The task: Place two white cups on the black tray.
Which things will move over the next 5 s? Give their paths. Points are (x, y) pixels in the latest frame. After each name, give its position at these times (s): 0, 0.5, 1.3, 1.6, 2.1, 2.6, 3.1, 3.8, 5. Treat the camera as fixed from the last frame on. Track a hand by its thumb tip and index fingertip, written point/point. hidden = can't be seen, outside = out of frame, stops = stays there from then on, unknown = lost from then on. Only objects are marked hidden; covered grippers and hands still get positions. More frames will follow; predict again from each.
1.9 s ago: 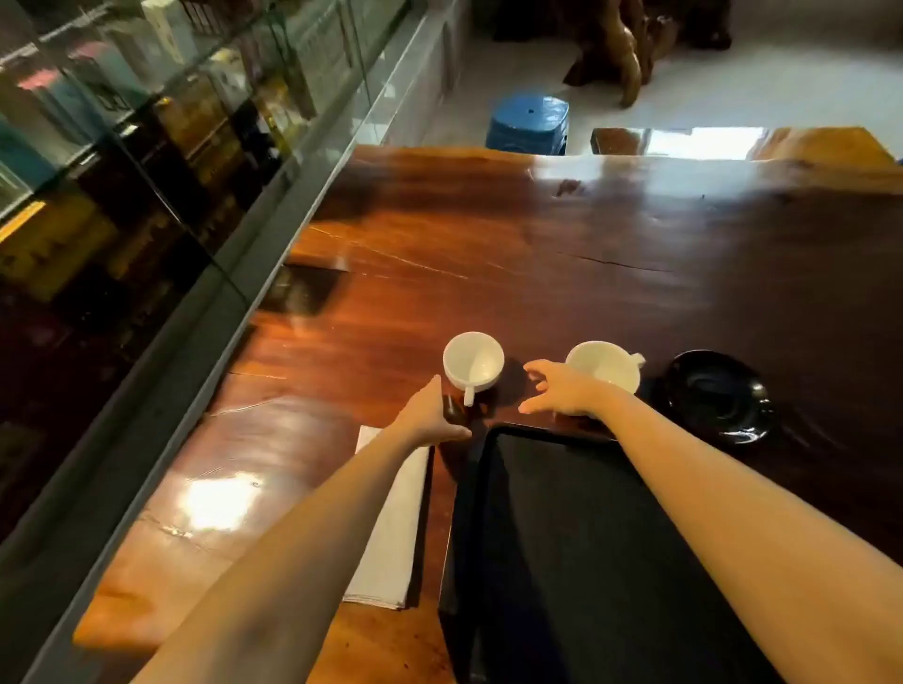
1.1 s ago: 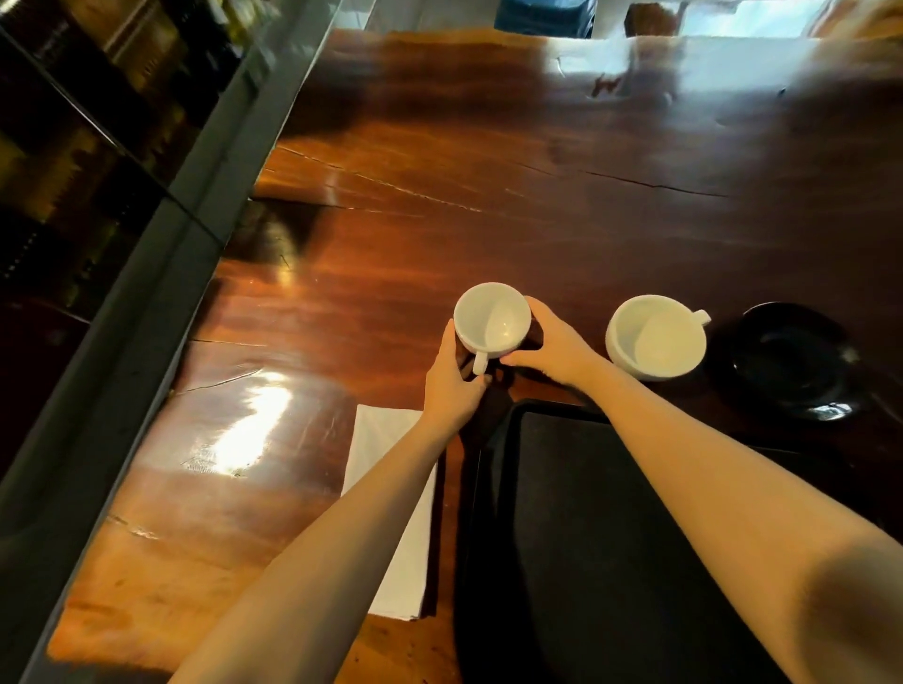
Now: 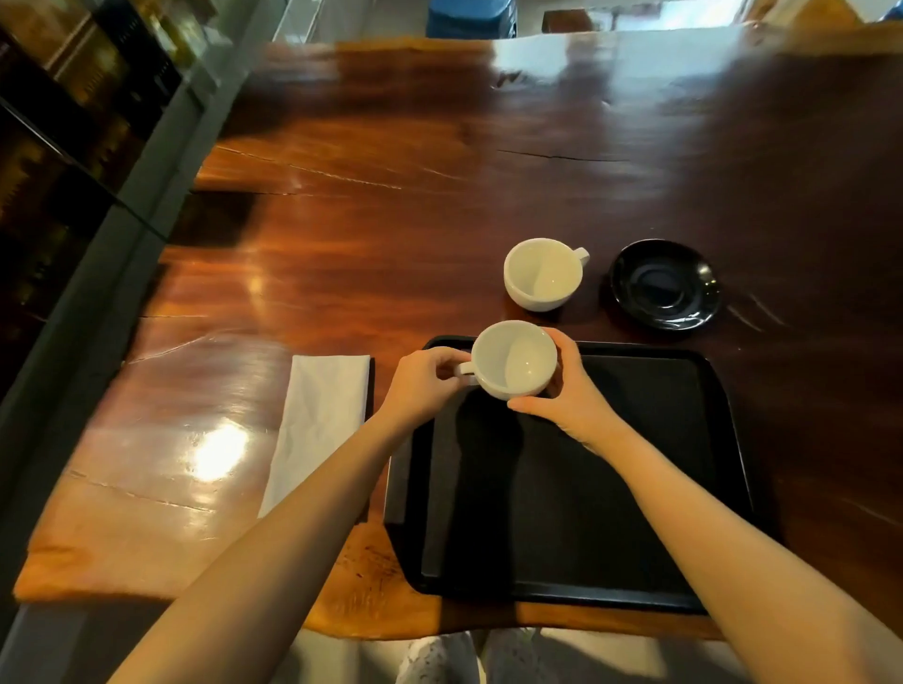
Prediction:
large white cup: (543, 274) (543, 274) (543, 274) (543, 274) (542, 276) (567, 252) (631, 271) (691, 317) (637, 382)
left hand: (478, 377)/(476, 360) (457, 375)/(466, 372) (440, 311)/(453, 268) (514, 318)/(491, 256) (535, 309)/(519, 256) (568, 291)/(546, 229) (623, 329)/(616, 227) (685, 388)/(628, 275) (674, 423)/(620, 403)
right hand: (507, 407)/(533, 329) (498, 416)/(533, 346) (577, 380)/(574, 325) (611, 310)/(605, 270) (585, 260)/(572, 257) (619, 239)/(605, 231) (702, 261)/(685, 236) (713, 367)/(733, 297) (666, 356)/(640, 346)

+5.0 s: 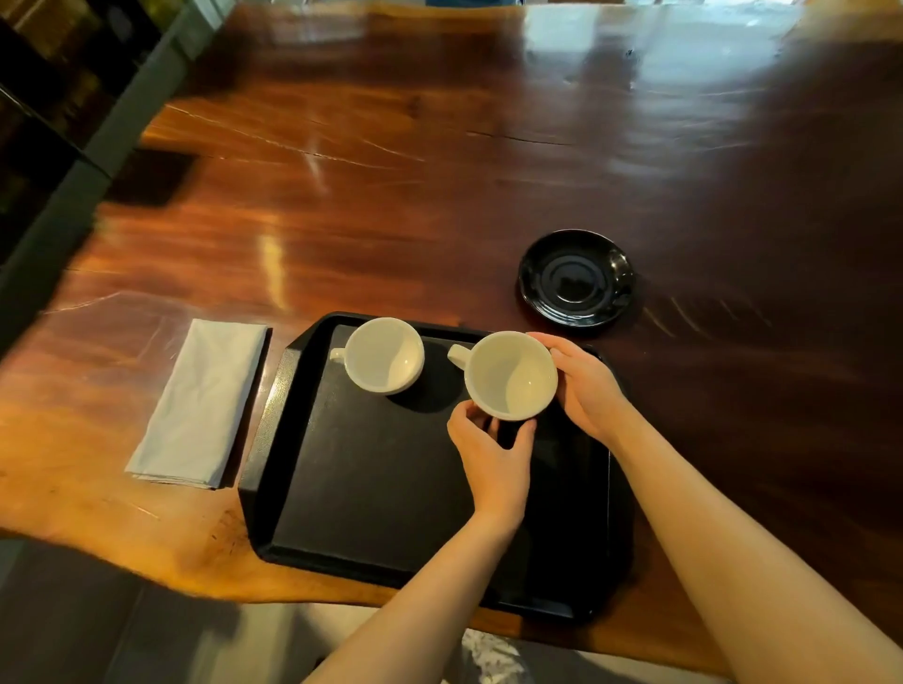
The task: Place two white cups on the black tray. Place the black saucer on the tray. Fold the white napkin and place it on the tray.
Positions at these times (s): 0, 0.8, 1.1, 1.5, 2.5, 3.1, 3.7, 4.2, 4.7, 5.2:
black saucer: (576, 279) (576, 279) (577, 277) (609, 260) (473, 507) stops
white napkin: (202, 402) (202, 402) (202, 402) (202, 402) (202, 402) (202, 402) (202, 402) (216, 390) (207, 385) (200, 361)
left hand: (537, 420)/(485, 394) (532, 281)/(510, 259) (520, 286)/(529, 260) (538, 281)/(543, 235) (409, 524)/(412, 477) (389, 491)/(380, 450) (150, 473)/(151, 442) (161, 494)/(171, 470) (137, 474)/(161, 454) (155, 369)/(162, 354)
right hand: (549, 351)/(525, 339) (605, 299)/(630, 288) (618, 307)/(620, 288) (667, 288)/(674, 258) (530, 535)/(548, 499) (541, 521)/(551, 476) (253, 439)/(248, 415) (197, 466)/(214, 443) (193, 435)/(207, 424) (173, 382)/(186, 371)

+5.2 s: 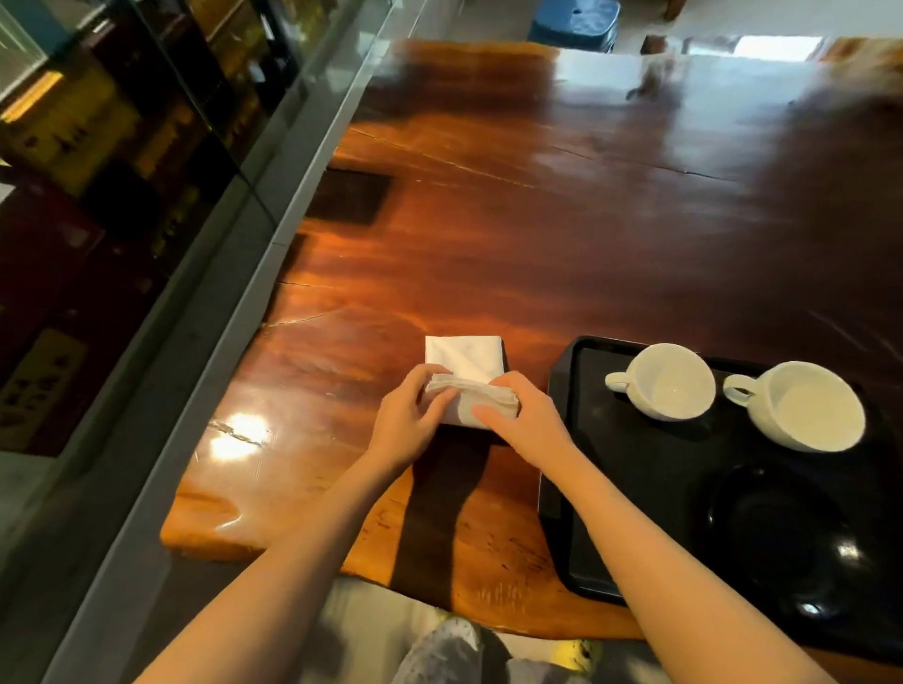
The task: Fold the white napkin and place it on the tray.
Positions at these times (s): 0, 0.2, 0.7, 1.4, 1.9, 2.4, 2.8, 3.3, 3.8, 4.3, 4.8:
white napkin: (466, 381) (464, 387) (455, 381) (451, 387) (446, 387) (457, 380) (455, 342) (485, 364) (473, 394) (605, 464) (626, 504)
left hand: (452, 389)/(450, 373) (450, 370)/(444, 357) (427, 355)/(422, 350) (421, 359)/(412, 353) (419, 350)/(413, 321) (446, 415)/(448, 376) (425, 338)/(441, 344) (485, 338)/(465, 330) (449, 347)/(455, 358) (597, 460)/(566, 420) (614, 535)/(600, 472)
right hand: (475, 402)/(483, 391) (481, 377)/(488, 369) (475, 347)/(489, 359) (468, 350)/(484, 352) (460, 350)/(472, 313) (471, 348)/(469, 316) (508, 287)/(492, 306) (520, 302)/(515, 341) (504, 341)/(503, 360) (665, 430)/(646, 444) (667, 510)/(675, 469)

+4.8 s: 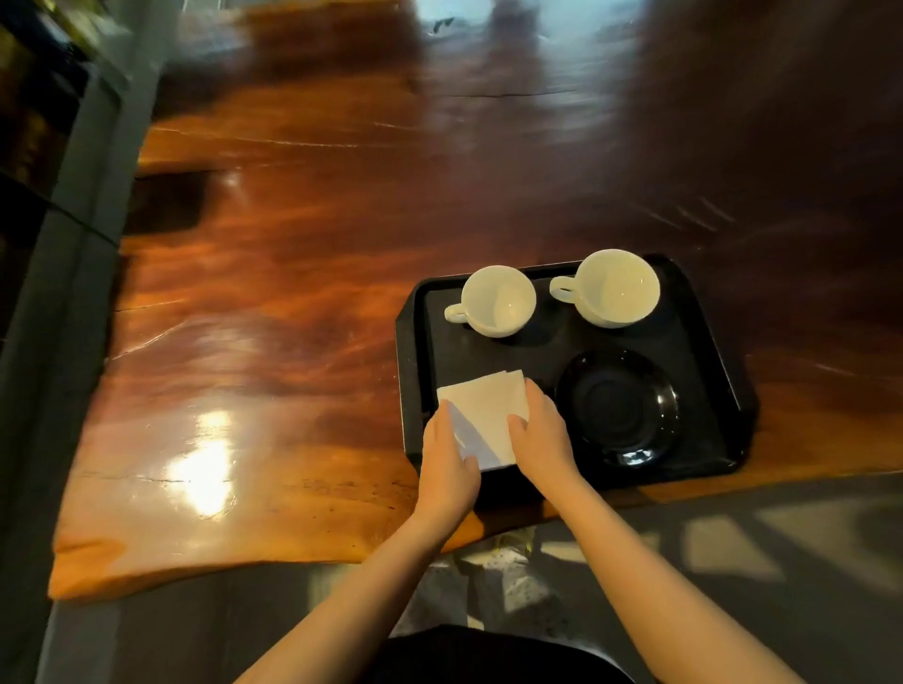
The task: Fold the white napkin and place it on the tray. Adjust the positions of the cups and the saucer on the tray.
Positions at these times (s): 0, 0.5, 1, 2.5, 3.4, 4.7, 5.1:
large white cup: (615, 288) (615, 288) (615, 288) (615, 288) (622, 285) (635, 282) (635, 282)
black saucer: (617, 406) (617, 406) (617, 406) (629, 402) (641, 397) stops
white napkin: (485, 419) (497, 421) (495, 419) (509, 415) stops
left hand: (471, 448)/(453, 399) (468, 455)/(460, 397) (466, 458)/(466, 399) (566, 394)/(578, 368) (585, 336)/(578, 291) (479, 352)/(463, 319) (446, 340)/(443, 306)
right hand: (517, 413)/(523, 375) (519, 438)/(533, 382) (521, 437)/(534, 379) (684, 405)/(681, 382) (634, 321)/(659, 267) (593, 350)/(598, 315) (504, 330)/(516, 287)

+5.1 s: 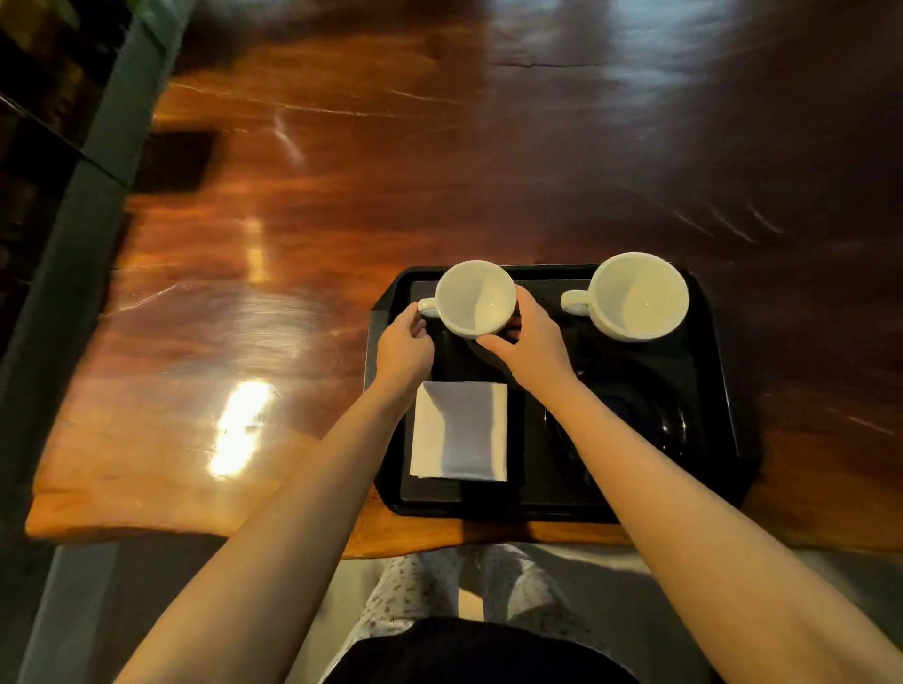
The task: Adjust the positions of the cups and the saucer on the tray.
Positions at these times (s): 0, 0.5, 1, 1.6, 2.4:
left hand: (420, 337)/(423, 300) (461, 421)/(452, 366) (498, 454)/(479, 389) (515, 458)/(496, 400) (514, 446)/(491, 390)
right hand: (478, 334)/(500, 288) (478, 434)/(497, 367) (610, 437)/(680, 387) (584, 477)/(691, 426) (606, 458)/(689, 413)

